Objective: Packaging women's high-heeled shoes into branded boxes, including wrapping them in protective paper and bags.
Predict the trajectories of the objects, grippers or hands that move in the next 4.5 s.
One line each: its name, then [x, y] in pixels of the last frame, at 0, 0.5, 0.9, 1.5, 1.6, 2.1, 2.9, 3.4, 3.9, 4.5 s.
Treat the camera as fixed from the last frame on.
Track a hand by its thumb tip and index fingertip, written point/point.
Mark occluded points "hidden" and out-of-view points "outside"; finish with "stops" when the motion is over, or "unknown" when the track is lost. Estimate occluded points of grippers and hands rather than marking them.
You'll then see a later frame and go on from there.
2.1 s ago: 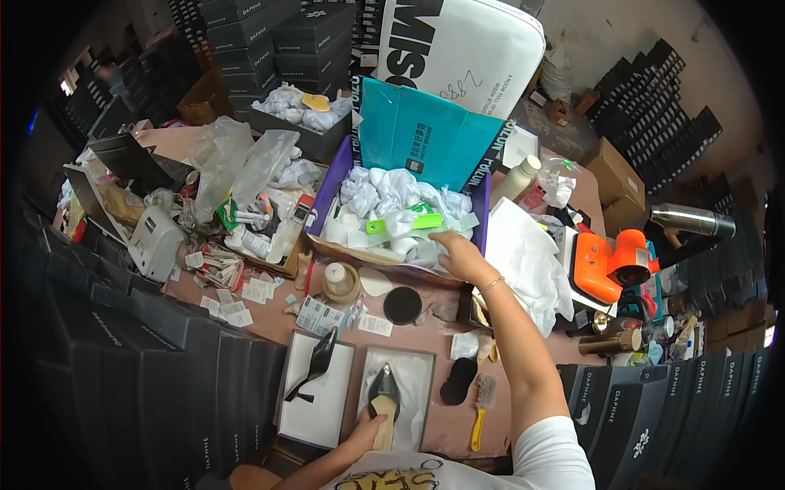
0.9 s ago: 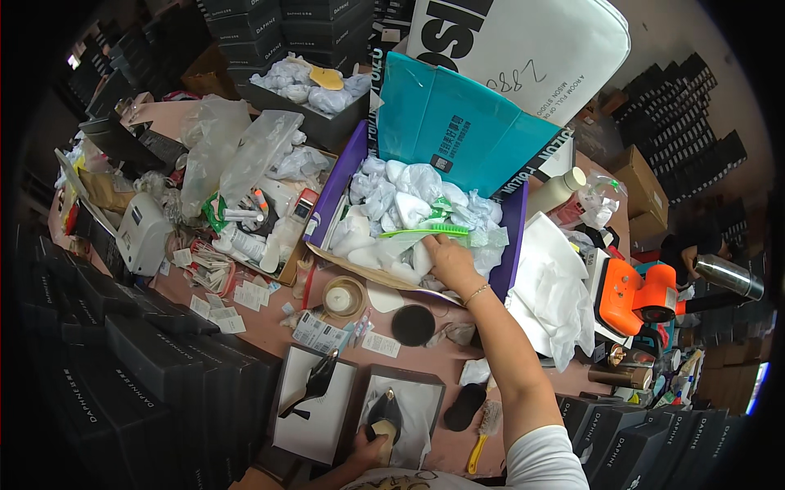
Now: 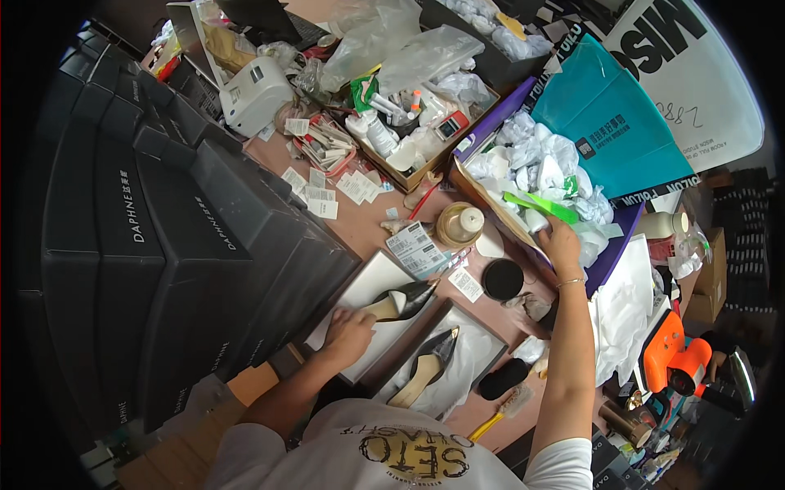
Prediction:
black pointed high-heeled mule: [392, 304] [388, 316] [378, 300] stops
white shoe toe stuffing: [396, 300] [396, 303] [379, 288] [370, 290] [370, 289] [368, 292] hidden hidden hidden hidden
left hand: [374, 332]/[373, 320] [383, 310]/[384, 309] [380, 297]/[371, 297] [373, 295]/[369, 301] [373, 295]/[370, 302] [371, 297]/[366, 304] stops
right hand: [542, 229]/[547, 218] [540, 230]/[546, 222] [531, 234]/[541, 232] [542, 189]/[555, 179] [537, 198]/[548, 190] [514, 184]/[514, 174] [540, 154]/[545, 138] [525, 193]/[534, 193] [557, 171]/[562, 157] [541, 178]/[552, 167]

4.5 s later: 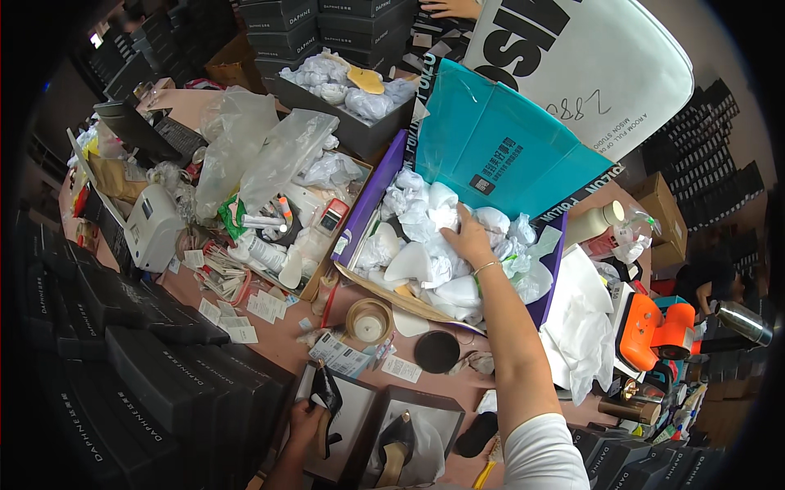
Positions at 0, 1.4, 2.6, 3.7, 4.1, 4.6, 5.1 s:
black pointed high-heeled mule: [325, 404] [324, 396] [360, 428] [316, 404] stops
green plastic brush: [491, 283] [491, 283] [491, 283] [491, 283] [491, 283] [474, 248] [447, 259]
left hand: [322, 404]/[321, 408] [320, 401]/[320, 407] [360, 447]/[347, 428] [332, 423]/[329, 420] stops
right hand: [447, 229]/[456, 213] [447, 276]/[454, 263] [366, 427]/[368, 420] [413, 280]/[416, 261] [474, 261]/[480, 250] [490, 276]/[484, 250] [498, 288]/[498, 279]

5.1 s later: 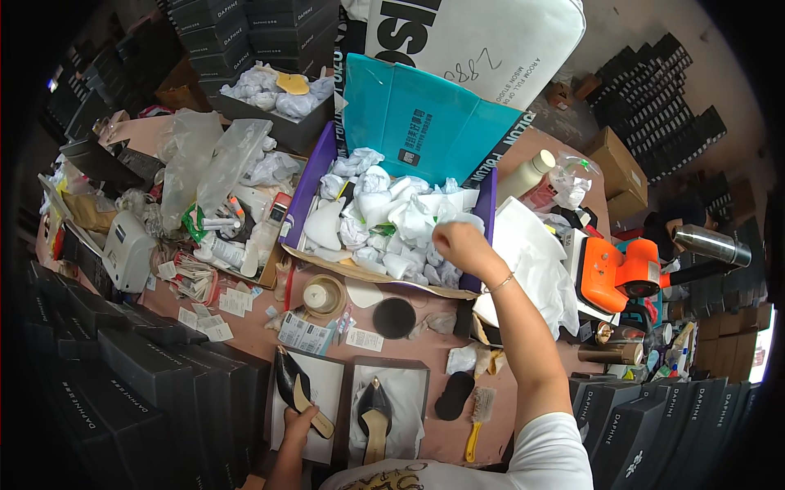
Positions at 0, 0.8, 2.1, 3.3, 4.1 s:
black pointed high-heeled mule: [299, 390] [299, 389] [349, 392] [356, 399] [289, 370]
white tissue paper wad: hidden hidden [417, 251] [350, 393] hidden
left hand: [315, 408]/[313, 404] [315, 407]/[312, 404] [361, 410]/[365, 401] [347, 403]/[369, 396] [293, 404]/[275, 385]
right hand: [438, 248]/[438, 240] [449, 243]/[443, 225] [402, 264]/[411, 255] [359, 417]/[356, 403] [451, 244]/[461, 215]

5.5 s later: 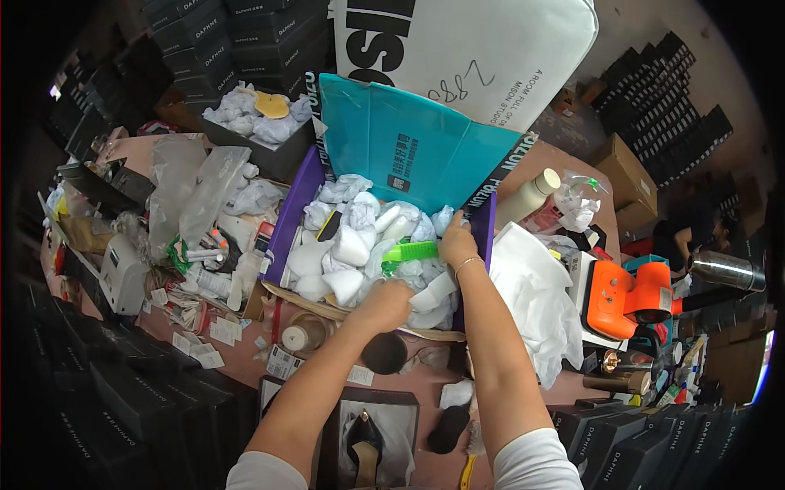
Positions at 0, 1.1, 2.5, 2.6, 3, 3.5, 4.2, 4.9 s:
left hand: [405, 303]/[408, 300] [384, 292]/[377, 286] [394, 299]/[388, 287] [394, 308]/[389, 296] [397, 294]/[388, 287] [402, 308]/[393, 302] [402, 305]/[394, 301] [406, 301]/[396, 298]
right hand: [443, 240]/[455, 218] [421, 265]/[425, 256] [332, 257]/[324, 237] [326, 270]/[319, 248] [410, 267]/[411, 260] [350, 268]/[342, 248] [350, 274]/[358, 267] [365, 218]/[362, 213]

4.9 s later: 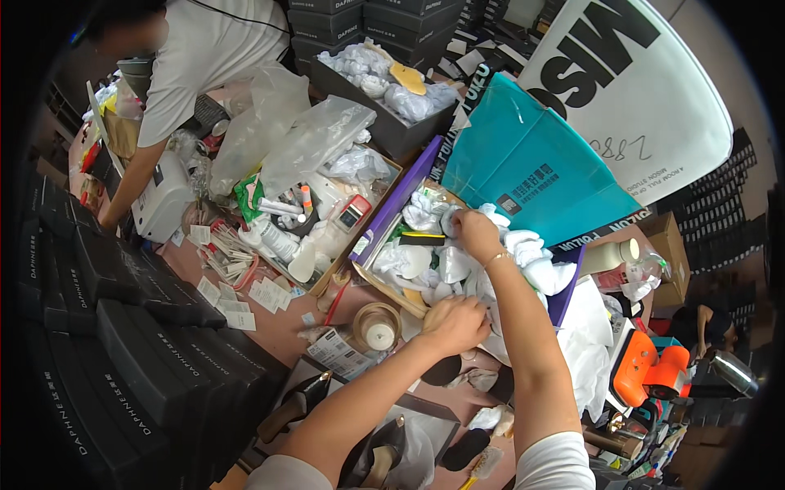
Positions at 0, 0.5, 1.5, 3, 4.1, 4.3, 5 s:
black pointed high-heeled mule: [294, 407] [294, 407] [294, 407] [294, 407] outside outside outside
black pointed high-heeled mule: [385, 452] [385, 452] [384, 433] [390, 444] [416, 472] [409, 470] [384, 443]
white tissue paper wad: hidden [505, 317] outside [392, 471] hidden hidden [376, 451]
left hand: [487, 322]/[476, 316] [481, 290]/[477, 273] [375, 473]/[369, 452] outside/[381, 485] outside outside [370, 488]/[391, 481]
right hand: [461, 225]/[459, 218] [493, 312]/[494, 296] outside/[406, 481] [385, 461]/[416, 435] outside outside [447, 467]/[448, 462]

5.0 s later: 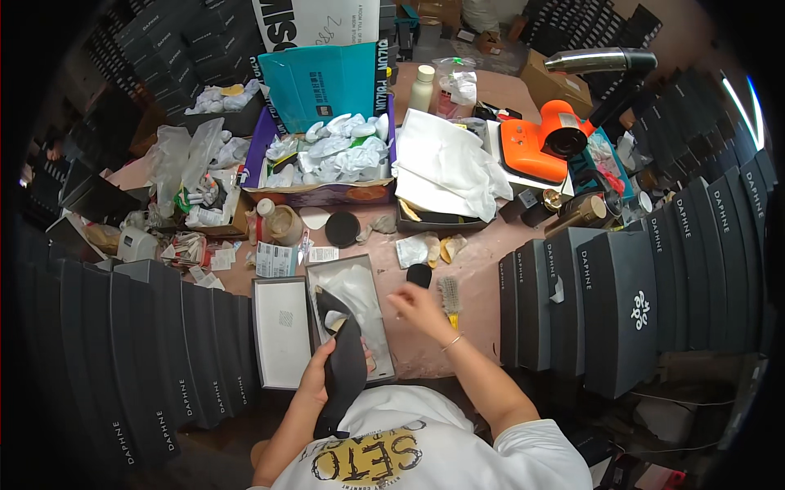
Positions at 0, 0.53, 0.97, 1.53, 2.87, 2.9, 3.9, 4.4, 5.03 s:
black pointed high-heeled mule: [342, 374] [320, 376] [316, 357] [293, 360] [272, 337] [273, 335] [285, 363] [280, 368] [303, 386]
beige cleaning rag: [442, 249] [437, 248] [373, 292] [335, 318] [271, 204] [272, 199] [301, 183] [294, 280] [305, 330]
left hand: [325, 337]/[352, 334] [308, 341]/[332, 336] [303, 321]/[337, 316] [281, 328]/[317, 320] [258, 313]/[284, 306] [259, 311]/[285, 304] [270, 331]/[302, 324] [268, 338]/[297, 329] [288, 347]/[317, 341]
right hand: [392, 299]/[396, 299] [443, 245]/[436, 241] [376, 293]/[378, 282] [337, 309]/[328, 312] [277, 220]/[271, 208] [274, 214]/[267, 202] [295, 202]/[294, 183] [298, 286]/[298, 275] [302, 355]/[309, 351]

